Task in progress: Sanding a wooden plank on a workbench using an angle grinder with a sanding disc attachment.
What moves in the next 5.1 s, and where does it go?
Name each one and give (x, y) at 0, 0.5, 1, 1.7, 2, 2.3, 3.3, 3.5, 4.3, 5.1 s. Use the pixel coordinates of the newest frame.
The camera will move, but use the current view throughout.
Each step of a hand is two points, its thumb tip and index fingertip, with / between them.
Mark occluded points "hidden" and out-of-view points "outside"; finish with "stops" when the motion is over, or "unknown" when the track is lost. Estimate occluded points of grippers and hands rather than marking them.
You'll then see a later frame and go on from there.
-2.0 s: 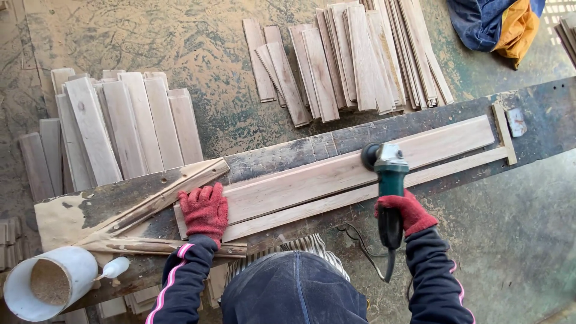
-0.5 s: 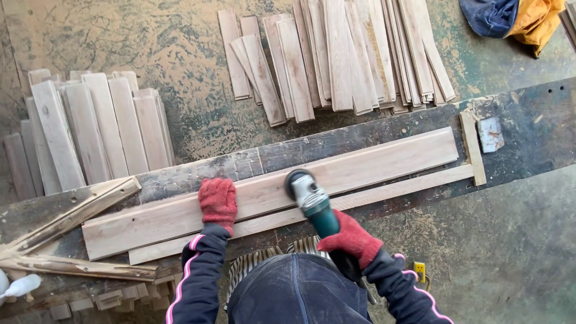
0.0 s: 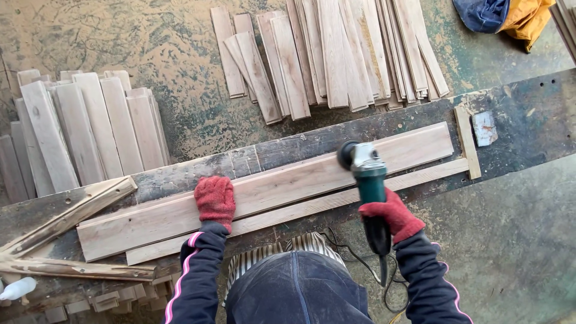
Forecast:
teal angle grinder with sanding disc: (371, 188) (311, 217) (372, 205) (293, 221) (368, 190) (339, 205) (312, 228) (296, 232) (337, 216) (184, 252)
left hand: (233, 183)/(230, 181) (233, 184)/(235, 179) (235, 184)/(237, 178) (231, 180)/(239, 177) (232, 180)/(240, 178) (230, 179)/(239, 178) (248, 183)/(255, 174) (247, 187)/(254, 173) (213, 191)/(218, 181) (196, 249)/(202, 239)
right hand: (358, 212)/(364, 196) (296, 250)/(304, 223) (353, 228)/(363, 214) (283, 255)/(287, 225) (351, 213)/(360, 199) (323, 232)/(332, 211) (308, 254)/(310, 234) (293, 261)/(295, 237) (330, 238)/(333, 224) (162, 291)/(179, 258)

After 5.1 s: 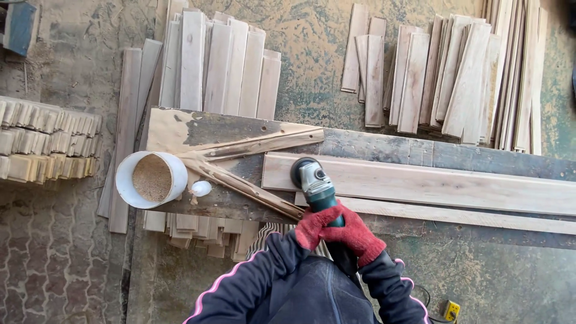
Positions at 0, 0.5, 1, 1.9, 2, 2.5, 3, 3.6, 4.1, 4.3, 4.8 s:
teal angle grinder with sanding disc: (324, 206) (378, 214) (310, 202) (318, 219) (306, 217) (373, 232) (303, 197) (376, 201) (351, 194) (317, 189) (324, 189)
left hand: (339, 208)/(333, 201) (391, 225)/(387, 217) (320, 204)/(323, 194) (335, 228)/(334, 216) (321, 225)/(321, 211) (388, 244)/(384, 233) (318, 194)/(316, 192) (392, 210)/(389, 205) (366, 203)/(365, 199) (330, 196)/(333, 194) (334, 191)/(333, 188)
right hand: (307, 233)/(316, 210) (367, 258)/(368, 247) (321, 245)/(318, 221) (323, 268)/(323, 243) (314, 266)/(313, 242) (363, 278)/(365, 259) (301, 240)/(308, 223) (371, 241)/(371, 230) (351, 236)/(350, 224) (322, 232)/(323, 216) (324, 232)/(330, 217)

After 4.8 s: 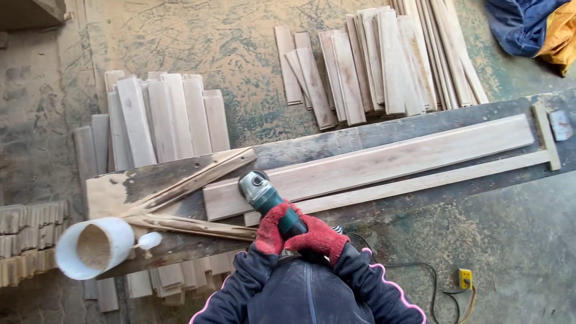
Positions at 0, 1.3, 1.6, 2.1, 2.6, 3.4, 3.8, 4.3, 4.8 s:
teal angle grinder with sanding disc: (275, 206) (296, 208) (266, 221) (316, 215) (259, 224) (421, 177) (370, 181) (403, 179) (398, 192)
left hand: (286, 205)/(287, 202) (308, 208)/(309, 205) (276, 210)/(278, 211) (335, 214)/(326, 207) (265, 215)/(268, 215) (438, 179)/(432, 178) (384, 181)/(380, 179) (424, 179)/(420, 178) (420, 194)/(414, 191)
right hand: (281, 249)/(288, 231) (314, 245)/(311, 232) (274, 262)/(283, 244) (322, 261)/(329, 246) (273, 269)/(268, 233) (429, 212)/(422, 208) (390, 217)/(378, 202) (418, 215)/(409, 206) (413, 230)/(404, 218)

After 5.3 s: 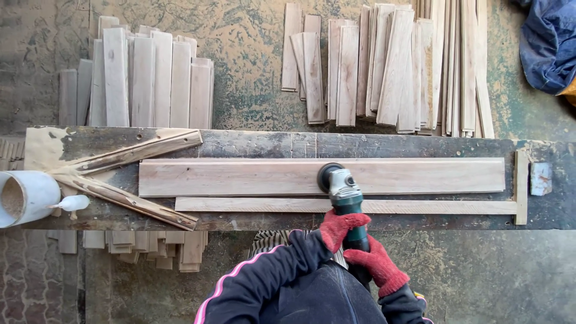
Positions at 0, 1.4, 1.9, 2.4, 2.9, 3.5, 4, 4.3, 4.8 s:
teal angle grinder with sanding disc: (349, 213) (334, 206) (348, 203) (417, 208) (368, 214) (340, 209) (305, 198) (385, 197) (312, 204)
left hand: (364, 221)/(361, 214) (351, 216)/(350, 209) (362, 212)/(363, 210) (439, 215)/(428, 209) (387, 223)/(384, 220) (358, 215)/(354, 209) (323, 200)/(319, 197) (402, 207)/(395, 200) (327, 209)/(322, 204)
right hand: (350, 256)/(350, 242) (335, 254)/(335, 234) (356, 249)/(352, 230) (420, 250)/(413, 236) (378, 260)/(371, 238) (351, 254)/(347, 232) (315, 243)/(317, 223) (383, 242)/(380, 236) (328, 250)/(322, 228)

